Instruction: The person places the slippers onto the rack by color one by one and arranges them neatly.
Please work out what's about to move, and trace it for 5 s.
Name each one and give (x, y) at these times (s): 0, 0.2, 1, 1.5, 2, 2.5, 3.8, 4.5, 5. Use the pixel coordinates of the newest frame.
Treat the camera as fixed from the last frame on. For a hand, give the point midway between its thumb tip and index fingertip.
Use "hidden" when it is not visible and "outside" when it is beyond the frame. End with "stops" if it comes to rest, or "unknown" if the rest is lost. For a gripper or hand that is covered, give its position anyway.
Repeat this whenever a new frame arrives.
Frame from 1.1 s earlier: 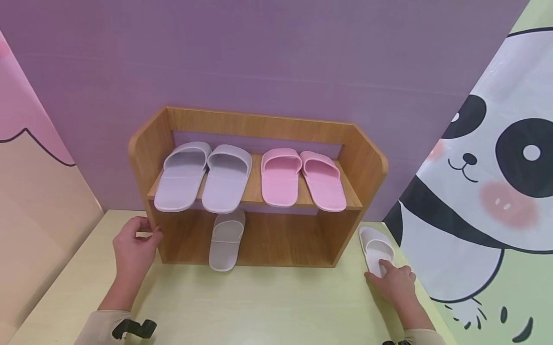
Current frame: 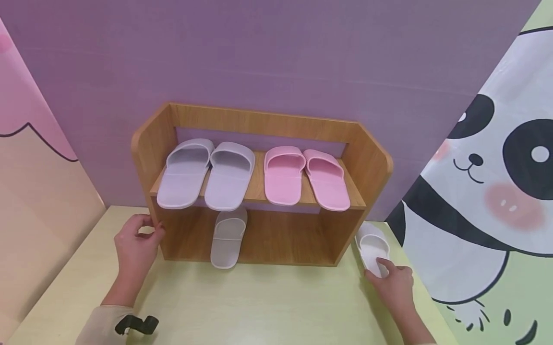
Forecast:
white slipper: (374, 250) (377, 245) (385, 231) (394, 229) (372, 234) (334, 239) (271, 247) (268, 240) (268, 237)
right hand: (378, 262) (380, 259) (382, 248) (388, 250) (373, 259) (346, 264) (294, 266) (287, 255) (285, 250)

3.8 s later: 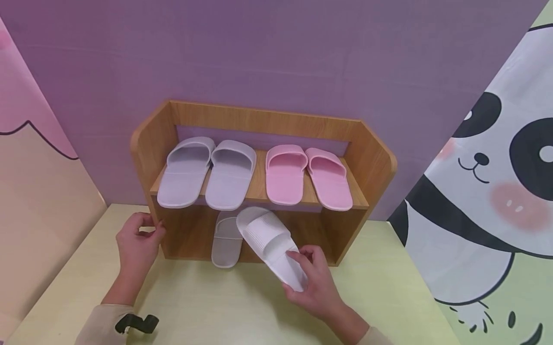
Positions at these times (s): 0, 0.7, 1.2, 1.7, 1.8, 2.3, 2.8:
white slipper: (272, 247) (270, 239) (269, 236) (268, 232) (267, 231) stops
right hand: (296, 266) (288, 255) (286, 249) (282, 242) (281, 242) (276, 244) (272, 243)

